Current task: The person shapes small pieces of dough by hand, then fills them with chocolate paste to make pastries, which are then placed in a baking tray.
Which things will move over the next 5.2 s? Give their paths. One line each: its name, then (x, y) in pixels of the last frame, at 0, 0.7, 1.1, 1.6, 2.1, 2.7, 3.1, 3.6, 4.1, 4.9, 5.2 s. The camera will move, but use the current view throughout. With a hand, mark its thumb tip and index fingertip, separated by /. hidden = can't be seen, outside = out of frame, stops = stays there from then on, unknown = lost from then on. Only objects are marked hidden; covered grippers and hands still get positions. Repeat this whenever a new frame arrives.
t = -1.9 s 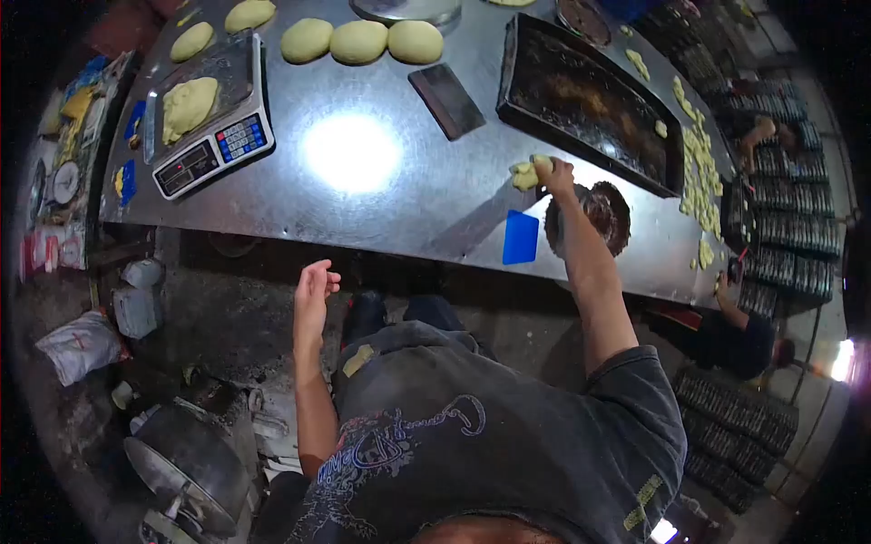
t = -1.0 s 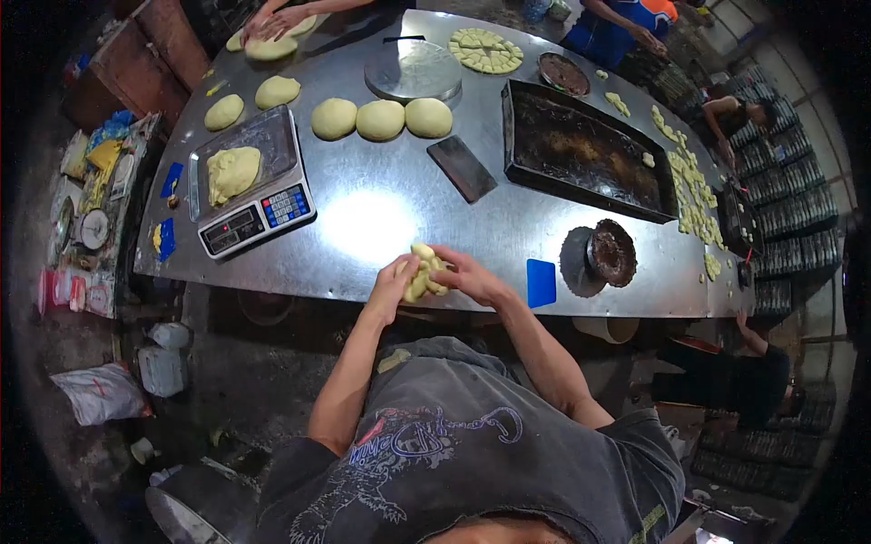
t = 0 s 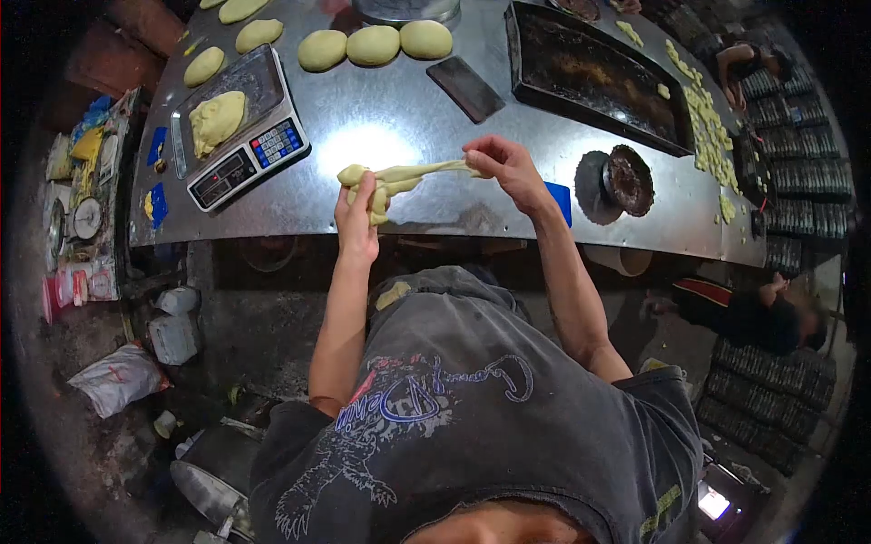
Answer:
clump of yellow dough: (373, 188) (488, 184) (457, 169) (520, 192) (541, 187) (533, 196) (561, 190) (557, 187) (561, 197) (523, 199) (523, 195)
blue plastic scraper: (559, 203) (559, 203) (559, 203) (565, 203) (597, 154) stops
small dough piece: hidden hidden (573, 179) (546, 141) stops
small dough piece: hidden hidden hidden hidden hidden hidden (570, 176) (626, 146) (567, 173) stops
left hand: (368, 174)/(367, 172) (497, 178)/(482, 164) (459, 154)/(447, 149) (509, 182)/(504, 171) (547, 183)/(537, 166) (530, 184)/(525, 173) (573, 201)/(557, 174) (566, 180)/(549, 162) (571, 201)/(558, 169) (522, 188)/(513, 162) (520, 182)/(512, 165)
right hand: (469, 155)/(465, 152) (519, 192)/(519, 172) (600, 177)/(589, 172) (564, 228)/(562, 203) (553, 165)/(534, 164) (563, 182)/(555, 176) (582, 183)/(577, 168) (643, 148)/(634, 137) (569, 188)/(562, 165) (541, 194)/(534, 181) (550, 190)/(551, 173)

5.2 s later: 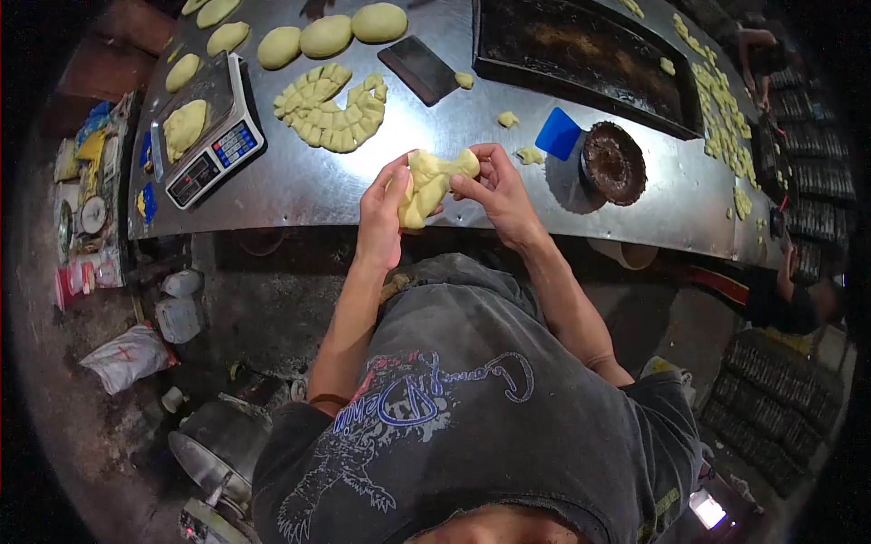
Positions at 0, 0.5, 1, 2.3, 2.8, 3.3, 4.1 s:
clump of yellow dough: (423, 186) (361, 170) (439, 167) (407, 183) (435, 162) (431, 169) (357, 190)
small dough piece: (465, 163) (597, 129) (465, 130) stops
small dough piece: hidden hidden hidden (504, 117) (540, 105) stops
small dough piece: hidden hidden hidden hidden hidden (477, 143) (485, 97)
left hand: (413, 173)/(415, 153) (357, 158)/(349, 151) (418, 152)/(418, 125) (407, 166)/(407, 155) (421, 147)/(418, 123) (436, 174)/(407, 130) (341, 184)/(334, 150)
right hand: (453, 179)/(464, 157) (604, 131)/(616, 118) (474, 143)/(460, 140) (496, 122)/(507, 103) (536, 103)/(546, 94) (482, 153)/(484, 131) (497, 100)/(505, 85)

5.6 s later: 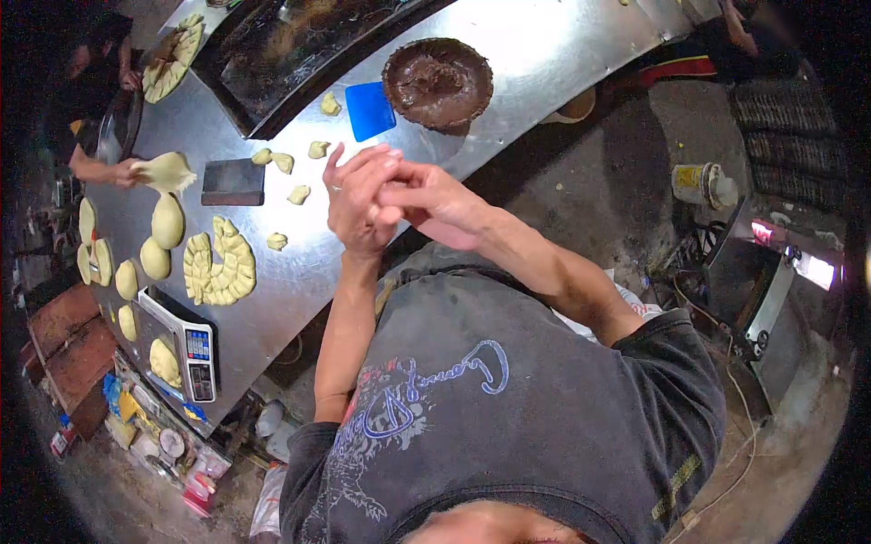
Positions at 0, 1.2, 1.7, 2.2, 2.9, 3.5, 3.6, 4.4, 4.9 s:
clump of yellow dough: hidden (433, 118) (301, 209) (293, 259) (311, 260) (301, 245) (310, 248) (326, 240) (327, 236)
left hand: (410, 209)/(392, 162) (332, 195)/(340, 181) (279, 272)/(276, 250) (256, 321)/(256, 300) (248, 300)/(269, 277) (261, 297)/(266, 272) (247, 300)/(264, 281) (251, 304)/(289, 257) (256, 379)/(259, 359)
right hand: (385, 194)/(374, 182) (408, 98)/(416, 114) (276, 247)/(254, 232) (265, 305)/(271, 307) (272, 336)/(263, 319) (268, 296)/(261, 279) (270, 313)/(255, 300) (296, 295)/(272, 281) (292, 217)/(279, 204)

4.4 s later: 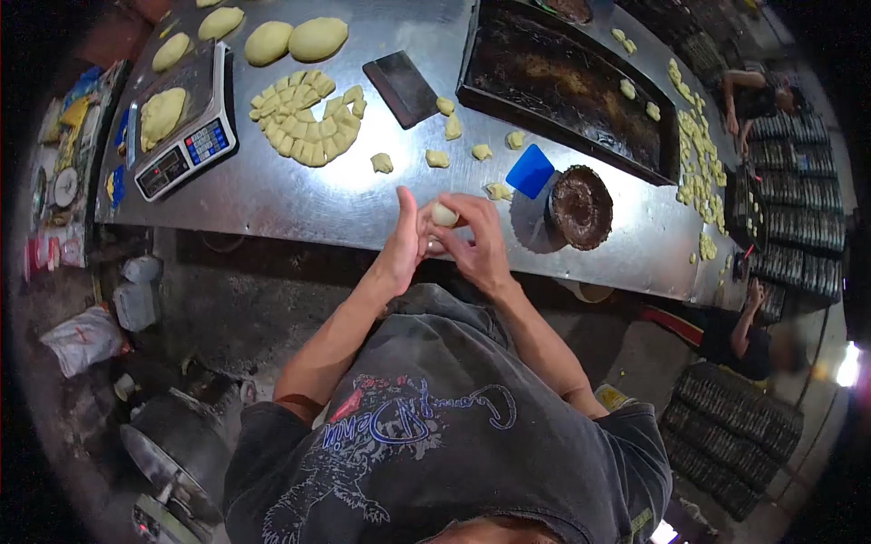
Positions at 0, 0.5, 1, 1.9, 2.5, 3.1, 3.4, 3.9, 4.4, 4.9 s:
clump of yellow dough: (444, 214) (426, 206) stops
small dough piece: (437, 159) (433, 157) (378, 204) (570, 233) (567, 217) (475, 179) (434, 199) (425, 197) (457, 200) (454, 212)
left hand: (401, 188)/(444, 197) (273, 238)/(287, 225) (371, 205)/(366, 184) (605, 248)/(602, 201) (529, 184)/(528, 180) (471, 189)/(473, 176) (435, 201)/(443, 189) (419, 180)/(434, 191) (474, 203)/(479, 182) (445, 177)/(475, 200)
right hand: (440, 228)/(447, 200) (428, 168)/(432, 149) (384, 205)/(373, 189) (595, 224)/(586, 219) (593, 204)/(577, 209) (493, 192)/(494, 168) (456, 197)/(447, 194) (424, 218)/(433, 200) (477, 188)/(476, 188) (467, 204)/(479, 190)

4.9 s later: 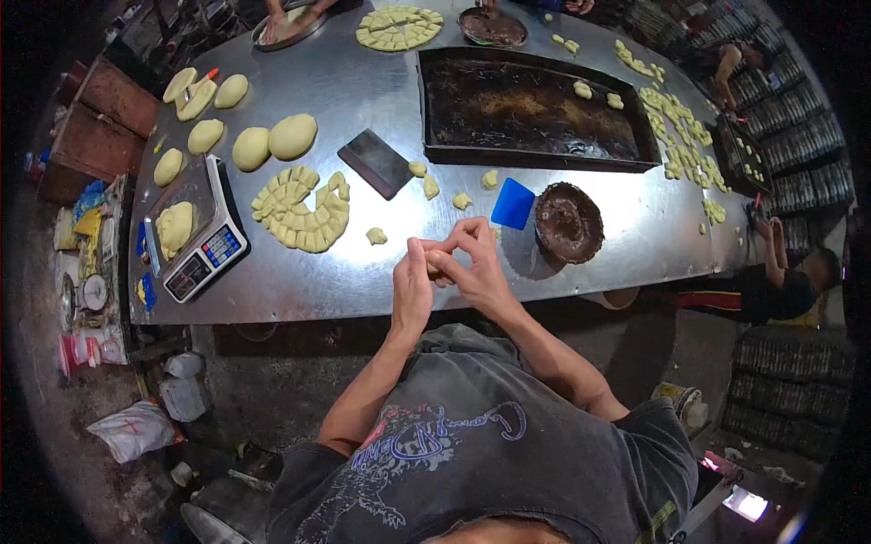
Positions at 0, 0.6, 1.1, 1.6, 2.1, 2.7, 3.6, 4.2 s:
small dough piece: (461, 201) (461, 201) (461, 201) (461, 201) (415, 233) hidden hidden (527, 226)
small dough piece: (434, 267) (415, 260) (417, 244) (423, 250) stops
left hand: (411, 241)/(446, 252) (379, 249)/(422, 247) (305, 290)/(313, 279) (300, 311)/(311, 299) (336, 293)/(345, 283) (532, 260)/(533, 236) (520, 224)/(528, 232) (521, 237)/(523, 221)
right hand: (437, 258)/(442, 243) (420, 262)/(413, 244) (413, 255)/(411, 238) (424, 245)/(424, 222) (412, 236)/(414, 233) (502, 257)/(499, 244) (557, 224)/(550, 229) (553, 215)/(533, 211)

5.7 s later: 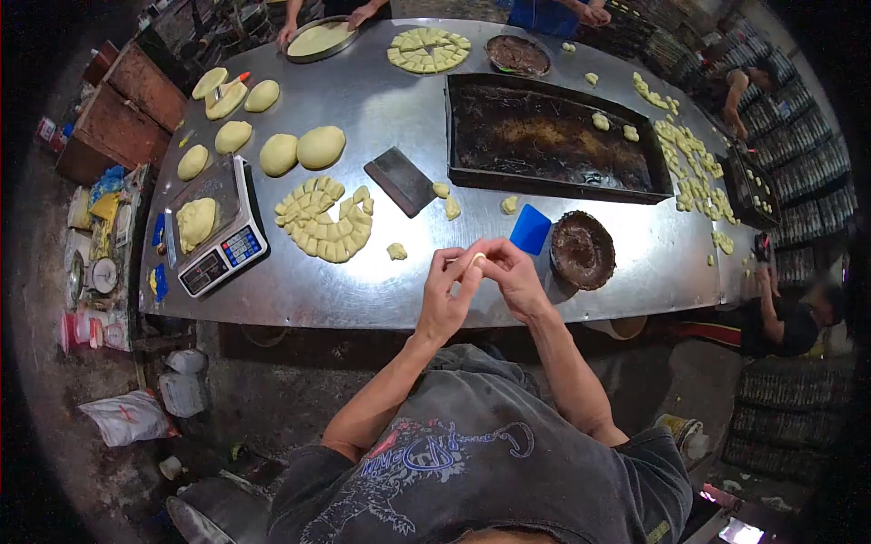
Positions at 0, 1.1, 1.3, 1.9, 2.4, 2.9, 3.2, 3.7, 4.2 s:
small dough piece: (478, 260) (468, 289) (463, 274) (458, 278) (458, 278) (458, 278) (458, 278) (458, 278) hidden
small dough piece: (505, 255) (505, 255) (505, 255) (470, 267) (447, 294) (551, 300) (572, 261) (570, 259) (487, 256)
left hand: (475, 267)/(480, 248) (436, 293)/(440, 294) (410, 299)/(408, 291) (352, 301)/(365, 292) (431, 272)/(446, 254) (581, 305)/(578, 262) (538, 255)/(541, 266) (565, 261)/(564, 256) (487, 268)/(481, 253)
right hand: (478, 255)/(480, 251) (467, 294)/(467, 279) (457, 280)/(461, 266) (467, 256)/(464, 260) (448, 301)/(451, 288) (568, 277)/(558, 274) (580, 261)/(578, 260) (598, 240)/(584, 238) (498, 269)/(497, 250)

